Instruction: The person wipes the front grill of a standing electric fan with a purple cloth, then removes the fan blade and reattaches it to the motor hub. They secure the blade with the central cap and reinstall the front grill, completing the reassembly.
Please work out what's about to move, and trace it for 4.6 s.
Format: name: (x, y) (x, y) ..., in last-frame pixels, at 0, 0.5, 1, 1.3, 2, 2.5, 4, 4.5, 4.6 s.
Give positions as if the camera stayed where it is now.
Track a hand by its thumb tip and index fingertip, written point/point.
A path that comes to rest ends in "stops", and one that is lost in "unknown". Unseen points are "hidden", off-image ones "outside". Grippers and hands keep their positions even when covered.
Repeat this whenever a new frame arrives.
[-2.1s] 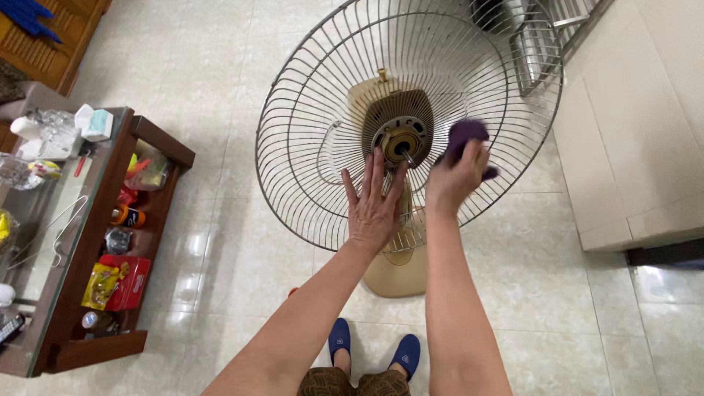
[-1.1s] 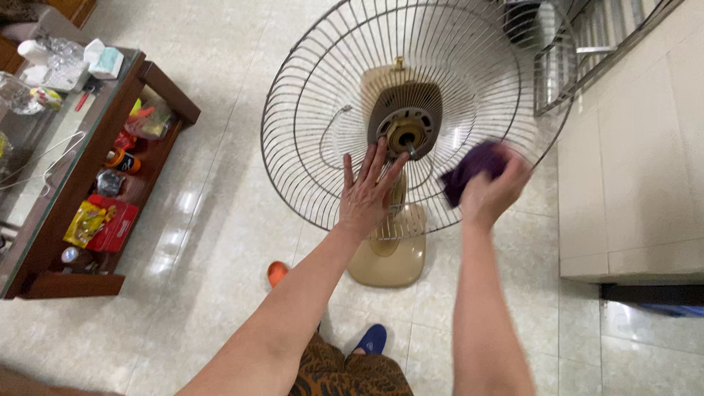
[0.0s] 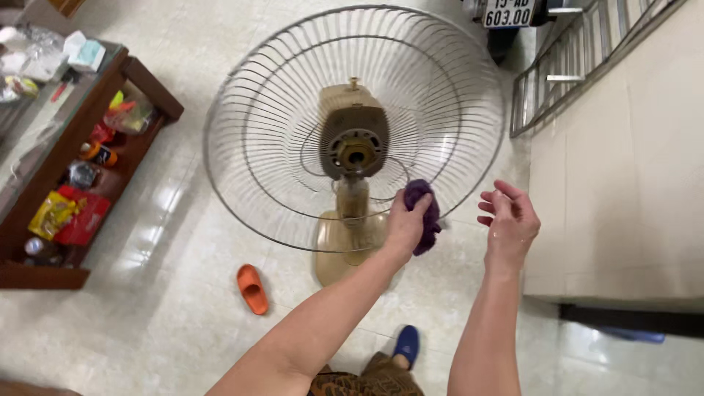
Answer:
purple cloth: (424, 215) (449, 189) (433, 153) (369, 190) (367, 214) (446, 239) (337, 252) (368, 229) (351, 227)
left hand: (429, 196)/(417, 191) (415, 185)/(416, 182) (456, 197)/(413, 178) (419, 225)/(368, 219) (425, 249)/(378, 240) (374, 266)/(349, 255) (312, 261)/(321, 256) (320, 257)/(333, 256) (326, 260)/(337, 258)
right hand: (497, 194)/(495, 183) (460, 183)/(459, 167) (447, 150)/(439, 135) (379, 182)/(364, 179) (367, 203)/(360, 204) (456, 212)/(444, 228) (339, 266)/(337, 238) (373, 234)/(366, 219) (357, 237)/(353, 219)

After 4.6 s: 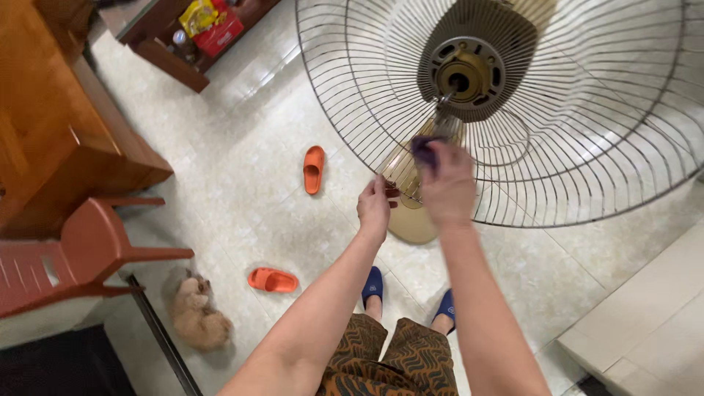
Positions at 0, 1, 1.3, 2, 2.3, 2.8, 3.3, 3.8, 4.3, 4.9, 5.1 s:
purple cloth: (426, 152) (457, 154) (431, 166) (575, 185) (582, 194) (563, 192) (475, 172) (470, 172) (469, 174) (469, 180) (460, 176)
left hand: (379, 177)/(390, 184) (388, 176)/(394, 170) (407, 182)/(409, 177) (467, 180)/(465, 177) (506, 183)/(503, 180) (445, 140)/(442, 143) (412, 158)/(413, 159) (407, 150)/(408, 148) (410, 168)/(420, 166) (415, 176)/(417, 173) (411, 183)/(420, 179)
right hand: (425, 165)/(433, 145) (460, 166)/(468, 142) (436, 183)/(439, 157) (582, 188)/(603, 175) (588, 203)/(611, 192) (571, 199)/(594, 185) (480, 177)/(490, 161) (476, 177)/(485, 160) (471, 177)/(478, 160) (474, 179)/(482, 161) (461, 179)/(470, 160)

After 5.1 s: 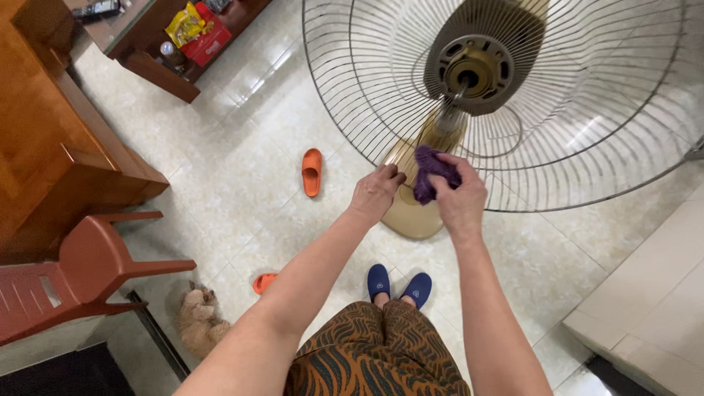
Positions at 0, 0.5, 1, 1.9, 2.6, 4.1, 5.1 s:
purple cloth: (432, 174) (396, 186) (335, 118) (415, 66) (583, 28) (444, 173) (425, 157)
left hand: (393, 186)/(401, 181) (358, 178)/(361, 173) (298, 122)/(301, 124) (356, 117)/(355, 114) (430, 149)/(431, 144) (406, 158)/(407, 144) (401, 148)/(397, 144)
right hand: (434, 176)/(440, 157) (398, 204)/(401, 178) (338, 137)/(347, 106) (394, 102)/(402, 67) (539, 44)/(577, 4) (418, 182)/(432, 164) (415, 183)/(430, 156)

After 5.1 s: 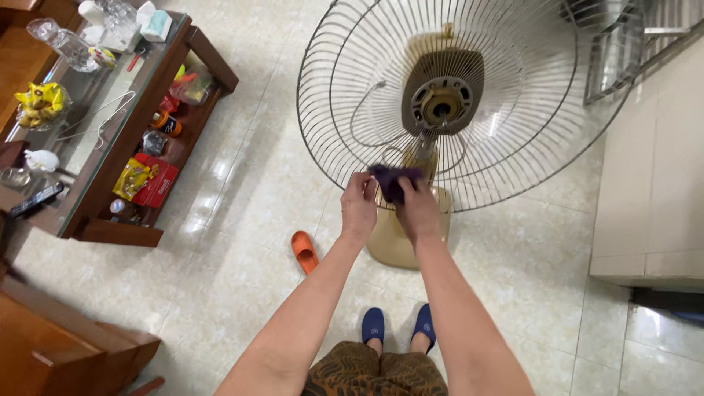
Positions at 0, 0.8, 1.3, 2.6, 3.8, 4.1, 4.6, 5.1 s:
purple cloth: (395, 180) (497, 226) (657, 316) hidden hidden hidden hidden hidden
left hand: (372, 181)/(368, 179) (437, 200)/(445, 209) (597, 265)/(593, 268) unknown
right hand: (395, 206)/(398, 178) (525, 232)/(518, 211) outside unknown

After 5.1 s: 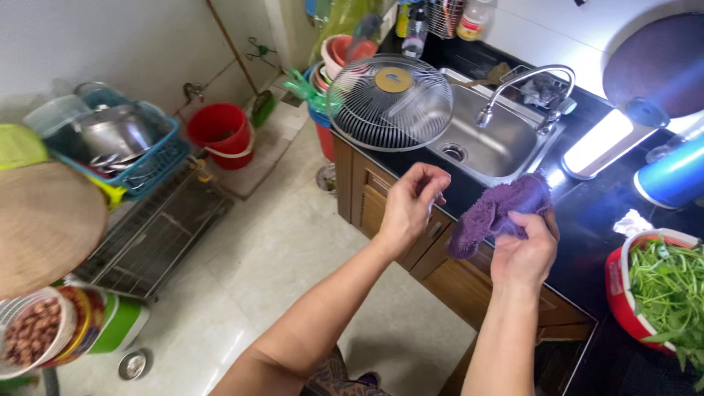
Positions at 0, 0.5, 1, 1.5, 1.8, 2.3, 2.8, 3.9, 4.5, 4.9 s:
purple cloth: (498, 212) (506, 119) (470, 50) (392, 42) (365, 51) stops
translucent gray fan blade: (366, 30) (366, 30) (366, 30) (366, 30) (366, 30) (373, 37) (365, 12) (404, 20) (471, 87) (499, 152)
left hand: (446, 180)/(445, 180) (495, 106)/(489, 99) (462, 72)/(468, 78) (385, 56)/(383, 53) (361, 74)/(355, 69) (353, 72)/(355, 72) (342, 58)/(347, 58) (382, 44)/(388, 53) (448, 97)/(445, 92) (489, 167)/(486, 169)
right hand: (518, 214)/(529, 184) (525, 133)/(542, 115) (474, 63)/(482, 66) (404, 41)/(413, 42) (376, 63)/(389, 60) (368, 63)/(376, 64) (357, 50)/(365, 38) (425, 85)/(434, 75) (448, 172)/(471, 167) (481, 239)/(491, 231)

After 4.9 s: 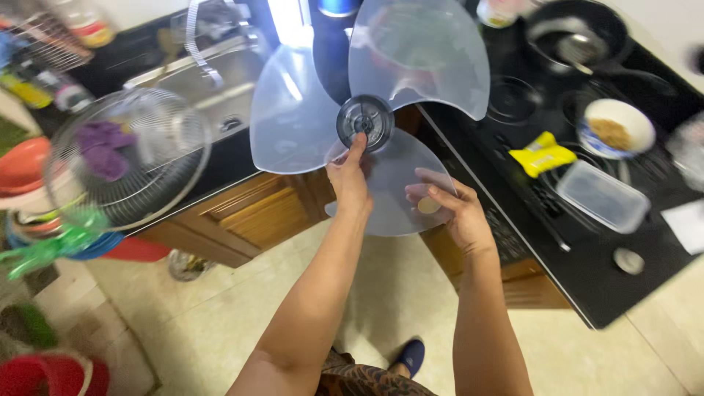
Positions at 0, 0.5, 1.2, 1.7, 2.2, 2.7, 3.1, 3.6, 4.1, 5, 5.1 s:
translucent gray fan blade: (365, 122) (654, 209) (701, 228) outside outside outside outside outside outside outside outside
small round gray blade cap: (628, 261) (628, 261) (628, 261) (663, 317) outside outside outside outside outside outside outside
left hand: (362, 136)/(358, 139) (617, 218)/(591, 208) (677, 235)/(640, 215) outside/(682, 229) outside outside outside outside outside outside outside
right hand: (431, 190)/(421, 175) (684, 297)/(671, 288) (700, 305)/outside (701, 316)/outside outside outside outside outside outside outside outside

